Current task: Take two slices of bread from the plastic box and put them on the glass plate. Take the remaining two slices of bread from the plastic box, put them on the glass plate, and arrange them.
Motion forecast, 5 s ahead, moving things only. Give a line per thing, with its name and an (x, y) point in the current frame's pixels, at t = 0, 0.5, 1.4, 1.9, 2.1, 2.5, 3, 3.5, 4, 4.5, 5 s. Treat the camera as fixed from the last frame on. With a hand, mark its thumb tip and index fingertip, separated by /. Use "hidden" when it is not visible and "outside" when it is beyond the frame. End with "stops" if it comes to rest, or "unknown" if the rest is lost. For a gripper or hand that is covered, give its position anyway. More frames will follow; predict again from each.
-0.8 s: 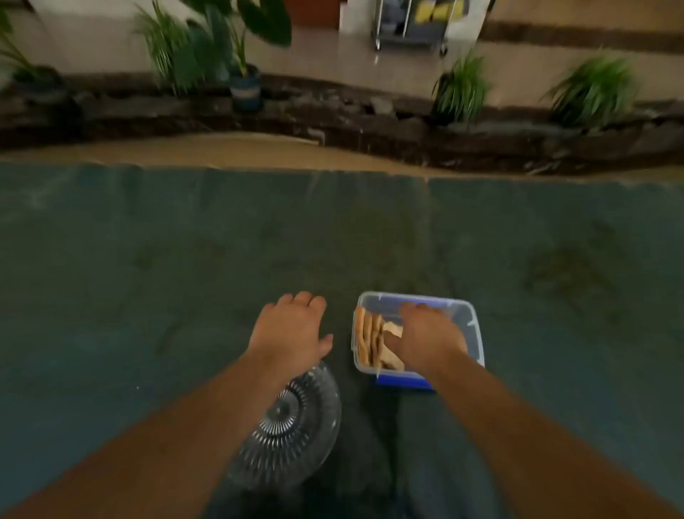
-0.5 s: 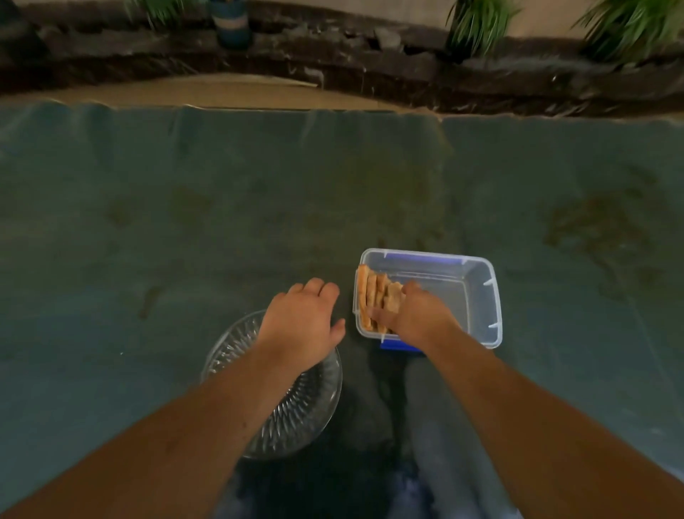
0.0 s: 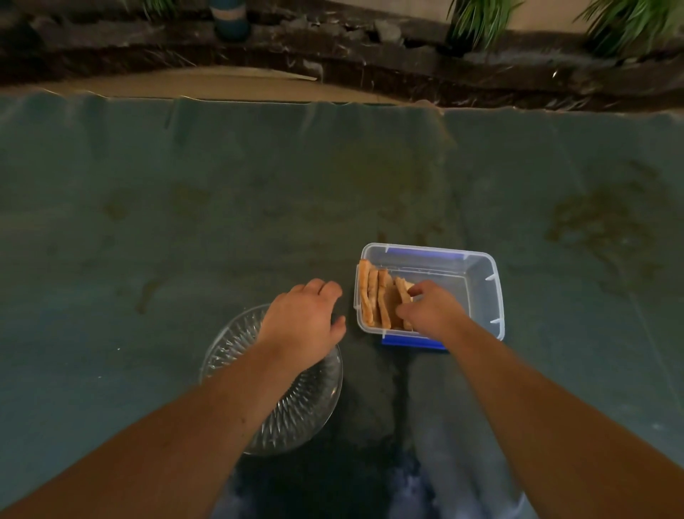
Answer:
slice of bread: (404, 297) (406, 293) (423, 304) (338, 300) (302, 328) (302, 340) (304, 333) (310, 337) stops
slice of bread: (386, 299) (386, 299) (405, 290) (260, 300) (239, 328) (246, 352) (245, 339) (245, 333) stops
slice of bread: (373, 294) (373, 294) (373, 294) (373, 294) (373, 294) (373, 294) (373, 294) (373, 294) (384, 303) (385, 304) (389, 307)
left hand: (344, 315)/(337, 292) (394, 310)/(379, 305) (402, 283)/(400, 283) (251, 294)/(240, 261) (231, 322)/(221, 291) (232, 354)/(222, 326) (267, 382)/(265, 346) (299, 308)/(294, 312) (380, 270)/(360, 275) (371, 271)/(363, 269) (370, 270)/(365, 266)
right hand: (395, 306)/(406, 297) (397, 305)/(408, 299) (432, 293)/(434, 302) (353, 306)/(352, 297) (311, 331)/(315, 319) (316, 345)/(322, 327) (289, 383)/(281, 340) (350, 297)/(356, 288) (367, 280)/(396, 276) (367, 280)/(376, 264) (369, 289)/(384, 281)

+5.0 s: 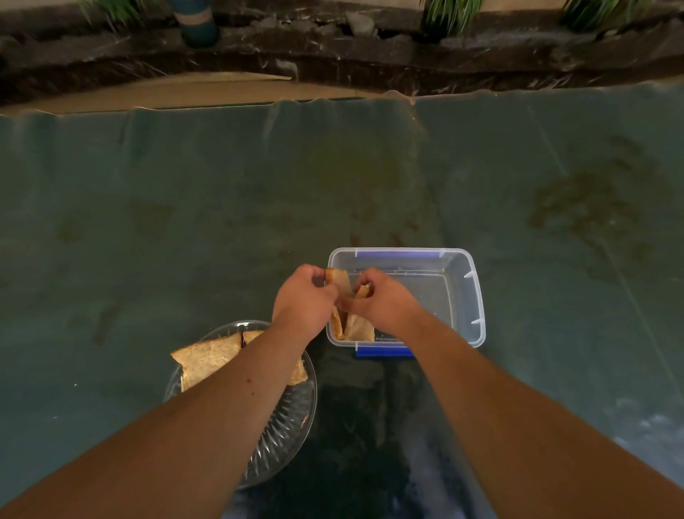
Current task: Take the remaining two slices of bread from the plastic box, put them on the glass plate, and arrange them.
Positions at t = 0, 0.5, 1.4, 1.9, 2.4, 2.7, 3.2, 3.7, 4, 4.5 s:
slice of bread: (359, 317) (364, 302) (250, 406) (247, 406) (249, 408) (249, 414) (259, 440) (250, 445) stops
slice of bread: (338, 299) (319, 291) (174, 418) (172, 418) (181, 425) (166, 435) (174, 470) stops
left hand: (336, 278)/(330, 274) (305, 264)/(301, 261) (168, 385)/(170, 381) (182, 410)/(155, 382) (220, 382)/(214, 358) (220, 391)/(217, 373) (227, 418)/(233, 396) (227, 425)/(223, 398) (232, 395)/(231, 356) (228, 445)/(227, 415)
right hand: (337, 298)/(353, 289) (376, 288)/(379, 259) (283, 383)/(275, 346) (280, 383)/(275, 364) (246, 387)/(251, 361) (254, 386)/(250, 377) (260, 402)/(255, 402) (257, 408)/(247, 392) (263, 387)/(245, 355) (258, 431)/(251, 403)

